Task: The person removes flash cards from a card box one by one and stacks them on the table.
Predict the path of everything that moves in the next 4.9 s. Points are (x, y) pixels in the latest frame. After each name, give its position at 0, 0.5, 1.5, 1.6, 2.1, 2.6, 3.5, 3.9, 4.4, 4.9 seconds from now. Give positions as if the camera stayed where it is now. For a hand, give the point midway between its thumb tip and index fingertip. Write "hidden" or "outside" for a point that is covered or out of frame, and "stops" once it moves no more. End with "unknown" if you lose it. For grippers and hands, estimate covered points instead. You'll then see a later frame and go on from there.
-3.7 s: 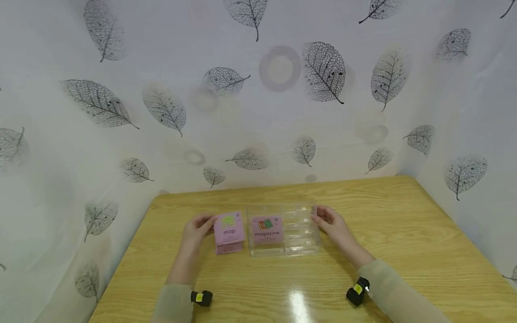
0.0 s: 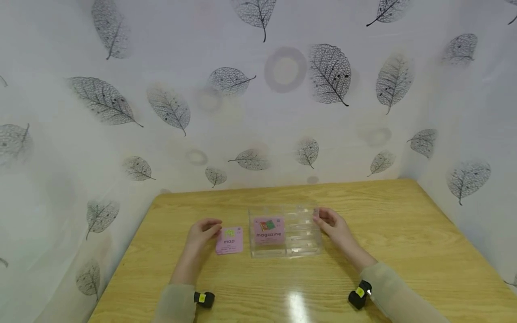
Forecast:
left hand: (219, 225) (224, 223) (239, 220) (241, 220) (245, 221) (248, 220) (253, 220) stops

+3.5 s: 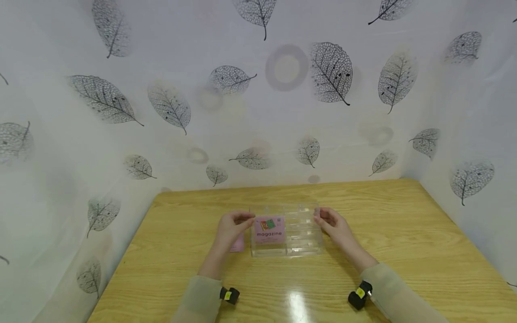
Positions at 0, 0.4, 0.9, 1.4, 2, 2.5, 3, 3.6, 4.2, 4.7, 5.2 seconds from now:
pink magazine flash card: (270, 230) (270, 230) (269, 230) (269, 229) (268, 229) (266, 228) (265, 226) (262, 222) (257, 220) (253, 221) (246, 222)
left hand: (254, 219) (256, 221) (256, 221) (254, 220) (253, 219) (253, 218) (251, 215) (248, 212) (241, 211) (237, 213) (230, 214)

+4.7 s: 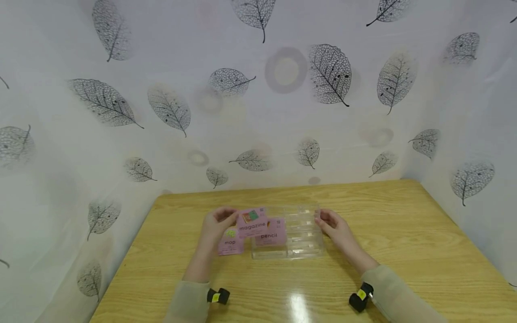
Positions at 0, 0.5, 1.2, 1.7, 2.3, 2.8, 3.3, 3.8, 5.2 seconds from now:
pink magazine flash card: (253, 223) (246, 224) (236, 229) (231, 231) (228, 235) (229, 237) (230, 238) stops
left hand: (237, 214) (230, 216) (221, 219) (216, 221) (214, 224) stops

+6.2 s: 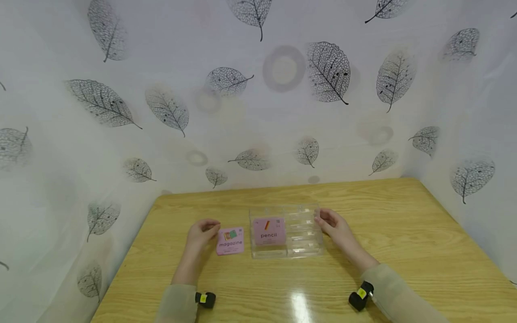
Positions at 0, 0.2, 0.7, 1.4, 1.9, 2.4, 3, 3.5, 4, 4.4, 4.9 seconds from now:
left hand: (218, 226) (220, 225) (224, 223) (233, 222) (238, 223) (243, 224) (245, 225) (248, 225) (249, 223) stops

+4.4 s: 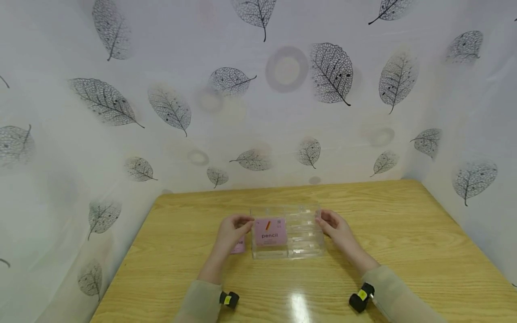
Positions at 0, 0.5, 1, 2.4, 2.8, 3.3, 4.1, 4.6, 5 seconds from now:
pink pencil flash card: (271, 231) (271, 231) (271, 232) (267, 231) (266, 229) (265, 226) (263, 223) (261, 221) (260, 220)
left hand: (252, 222) (253, 222) (254, 223) (253, 222) (252, 221) (250, 218) (249, 215) (246, 214) (244, 213)

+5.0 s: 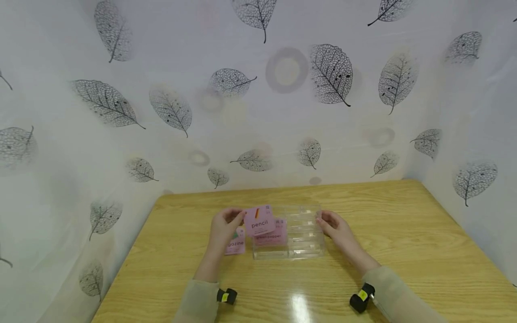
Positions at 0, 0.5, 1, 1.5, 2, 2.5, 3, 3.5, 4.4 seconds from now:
pink pencil flash card: (260, 221) (256, 220) (252, 221) (247, 223) (243, 226) (236, 228) (233, 231) (230, 234) (230, 237)
left hand: (244, 214) (240, 213) (237, 213) (232, 215) (228, 217) (222, 219) (219, 221) (216, 224) (217, 228)

